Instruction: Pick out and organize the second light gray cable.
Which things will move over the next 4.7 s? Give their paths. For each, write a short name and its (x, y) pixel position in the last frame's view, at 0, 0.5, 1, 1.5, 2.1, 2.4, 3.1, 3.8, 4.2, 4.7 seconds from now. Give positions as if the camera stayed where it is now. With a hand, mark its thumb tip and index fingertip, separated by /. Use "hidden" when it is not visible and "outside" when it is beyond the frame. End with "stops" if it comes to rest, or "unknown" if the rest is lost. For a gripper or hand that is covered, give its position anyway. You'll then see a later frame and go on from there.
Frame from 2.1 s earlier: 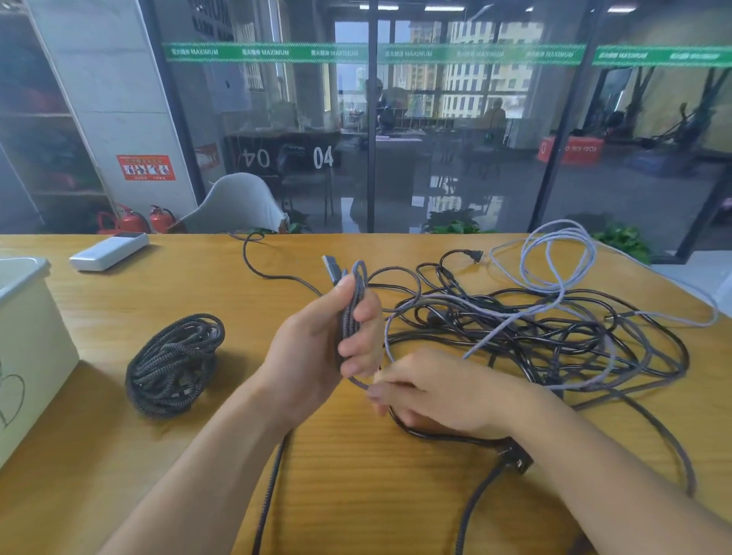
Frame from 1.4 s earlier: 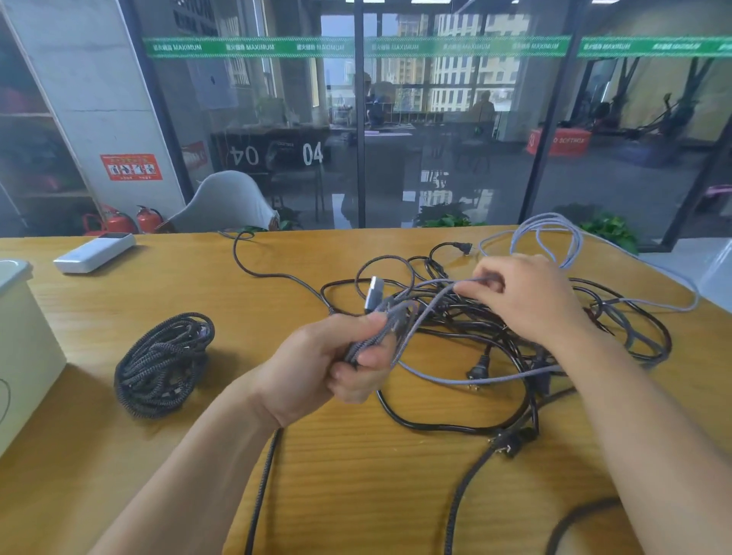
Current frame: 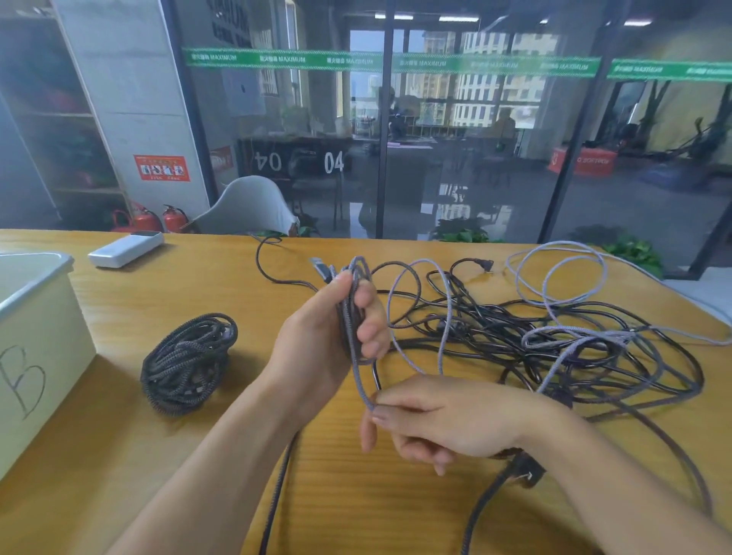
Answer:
light gray braided USB cable: (356, 311) (394, 328) (415, 342) (365, 321) (334, 309) (363, 312) (363, 324) (401, 359) (365, 323) (365, 320)
left hand: (355, 277)/(361, 311) (382, 302)/(364, 343) (416, 342)/(389, 379) (384, 289)/(374, 356) (329, 264)/(347, 307) (345, 272)/(340, 317) (352, 289)/(333, 333) (407, 339)/(387, 379) (355, 288)/(344, 332) (348, 286)/(330, 332)
right hand: (370, 408)/(373, 442) (420, 353)/(454, 348) (465, 285)/(519, 300) (401, 337)/(403, 356) (365, 385)/(346, 392) (383, 370)/(404, 390) (475, 345)/(478, 336) (498, 291)/(483, 283) (403, 379)/(389, 359) (439, 343)/(445, 355)

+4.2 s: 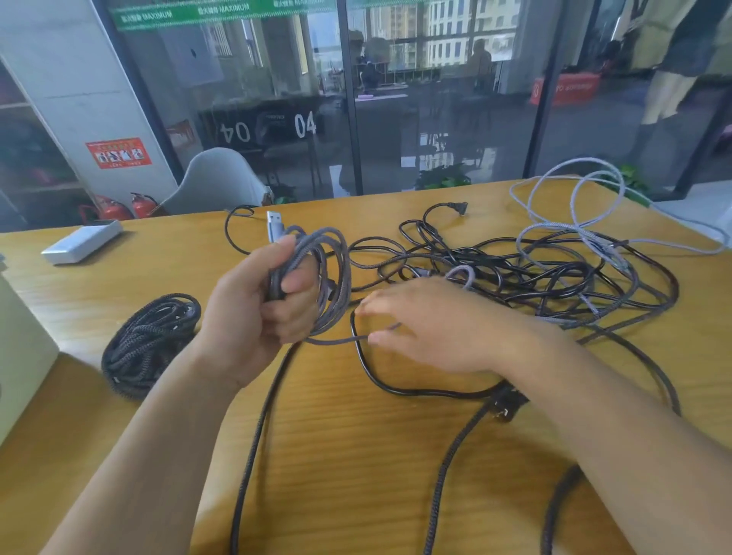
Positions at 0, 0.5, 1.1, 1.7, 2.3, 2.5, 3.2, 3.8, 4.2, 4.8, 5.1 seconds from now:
light gray braided USB cable: (318, 280) (316, 277) (362, 286) (320, 272) (269, 262) (250, 260) (236, 254) (309, 270) (323, 270) (279, 270) (309, 266)
left hand: (297, 243)/(288, 291) (284, 241)/(269, 292) (387, 302)/(357, 344) (361, 255)/(340, 319) (301, 250)/(296, 291) (281, 249)/(285, 288) (265, 239)/(270, 262) (334, 260)/(327, 300) (341, 257)/(353, 299) (290, 231)/(294, 276) (291, 227)/(290, 271)
right hand: (369, 332)/(355, 315) (402, 291)/(412, 302) (393, 242)/(389, 256) (373, 270)/(365, 232) (396, 249)/(370, 209) (389, 272)/(379, 262) (358, 320)/(399, 332) (331, 290)/(326, 277) (341, 282)/(335, 246) (318, 355)/(371, 379) (351, 334)/(393, 364)

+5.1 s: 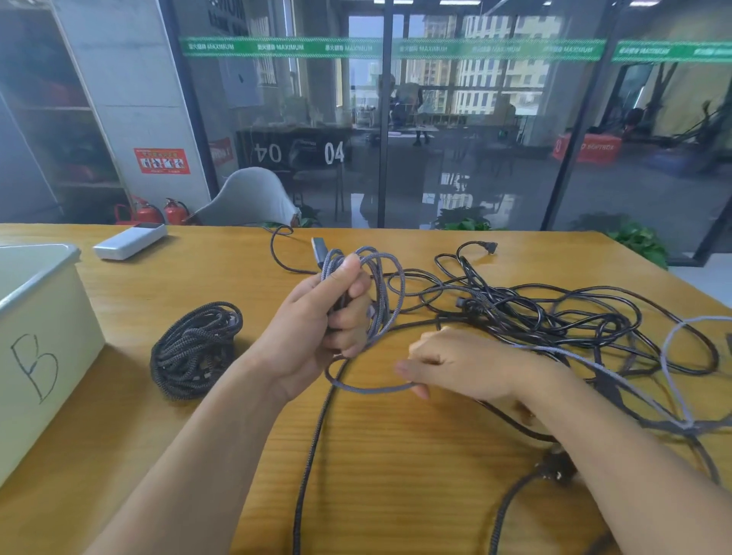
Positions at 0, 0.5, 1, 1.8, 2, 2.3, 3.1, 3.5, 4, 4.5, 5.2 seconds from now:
light gray braided USB cable: (364, 295) (374, 298) (370, 292) (322, 269) (345, 273) (350, 284) (400, 323) (406, 327) (400, 320) (350, 295) (364, 289)
left hand: (357, 259)/(352, 298) (358, 260)/(352, 298) (347, 256)/(344, 293) (286, 232)/(286, 268) (309, 237)/(310, 274) (328, 247)/(325, 284) (390, 291)/(369, 329) (418, 324)/(382, 354) (417, 328)/(398, 359) (369, 265)/(352, 314) (349, 253)/(351, 288)
right hand: (393, 363)/(425, 397) (417, 341)/(431, 349) (361, 402)/(360, 426) (384, 345)/(383, 372) (367, 334)/(342, 349) (404, 293)/(388, 307) (425, 329)/(464, 331) (434, 293)/(492, 306) (428, 293)/(403, 298) (400, 315)/(374, 297) (364, 371)/(388, 413)

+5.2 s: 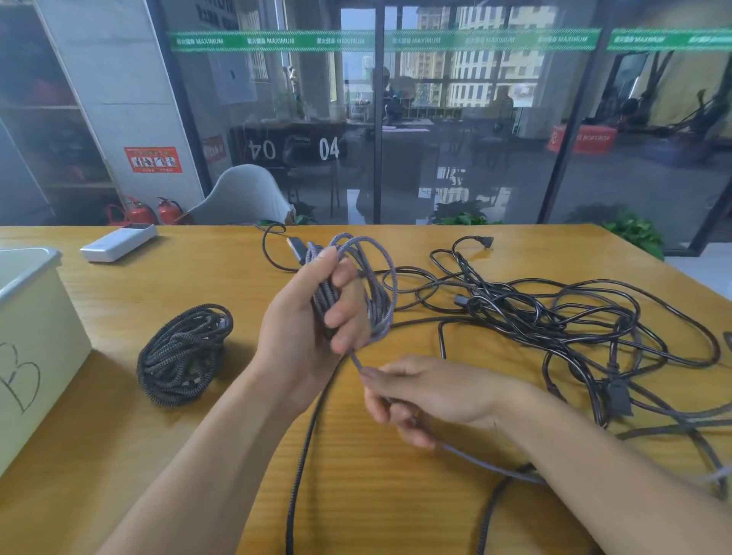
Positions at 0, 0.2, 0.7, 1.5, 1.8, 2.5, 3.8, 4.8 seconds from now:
light gray braided USB cable: (355, 288) (370, 297) (343, 284) (393, 315) (370, 303) (334, 298) (395, 316) (339, 298)
left hand: (337, 252)/(340, 288) (353, 268)/(337, 301) (320, 261)/(308, 291) (412, 334)/(382, 365) (397, 284)/(373, 342) (341, 269)/(345, 304) (418, 335)/(384, 368) (360, 270)/(354, 308)
right hand: (356, 373)/(382, 416) (392, 349)/(429, 377) (438, 343)/(465, 367) (437, 299)/(405, 296) (422, 306)/(402, 284) (361, 380)/(367, 425) (423, 292)/(414, 319) (357, 387)/(360, 424)

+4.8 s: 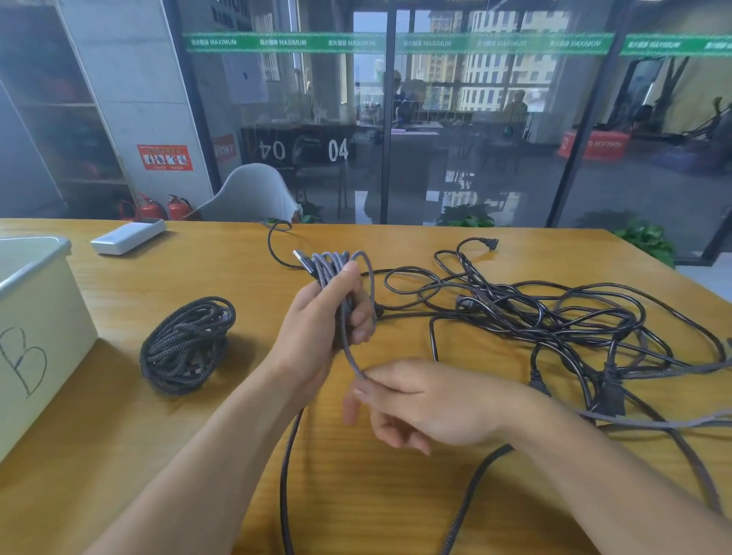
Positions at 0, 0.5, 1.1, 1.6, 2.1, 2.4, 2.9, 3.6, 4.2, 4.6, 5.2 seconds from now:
light gray braided USB cable: (340, 292) (368, 294) (414, 318) (391, 309) (310, 291) (339, 298) (388, 310) (380, 302) (349, 297) (307, 289) (413, 328)
left hand: (361, 264)/(354, 303) (355, 264)/(347, 294) (437, 342)/(394, 377) (424, 316)/(385, 354) (310, 248)/(322, 286) (333, 251)/(341, 285) (383, 279)/(368, 316) (408, 312)/(379, 348) (371, 274)/(371, 331) (297, 245)/(310, 273) (429, 333)/(401, 365)
right hand: (355, 381)/(357, 418) (437, 349)/(479, 372) (438, 274)/(462, 301) (421, 290)/(413, 291) (369, 365)/(341, 378) (356, 395)/(355, 430) (465, 327)/(496, 352) (416, 292)/(395, 279) (383, 327)/(355, 307) (350, 419)/(360, 457) (456, 286)/(494, 302)

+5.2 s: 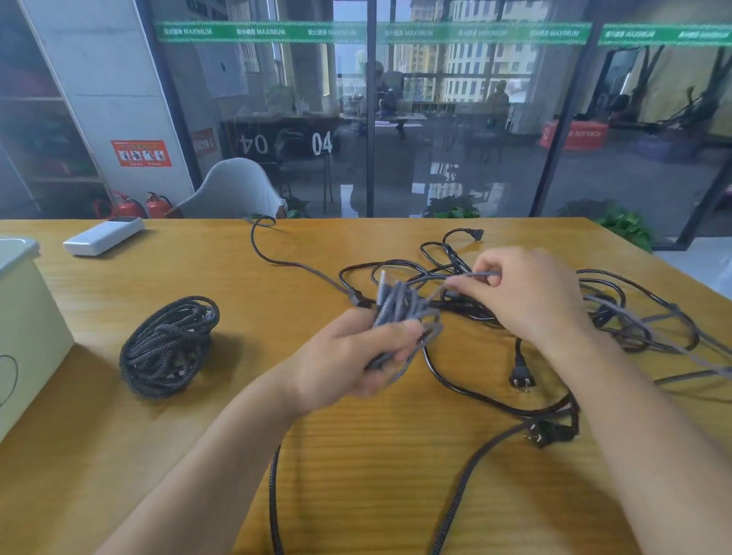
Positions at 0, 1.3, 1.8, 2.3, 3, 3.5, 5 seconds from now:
light gray braided USB cable: (400, 320) (367, 311) (398, 316) (356, 291) (334, 283) (346, 279) (394, 302)
left hand: (416, 325)/(389, 359) (353, 267)/(360, 308) (402, 308)/(389, 346) (377, 278)/(380, 320) (319, 240)/(331, 281) (359, 268)/(324, 320) (383, 264)/(384, 254)
right hand: (442, 277)/(480, 292) (372, 364)/(406, 388) (438, 275)/(480, 285) (401, 283)/(375, 273) (365, 335)/(412, 379) (384, 282)/(394, 282) (421, 241)/(413, 262)

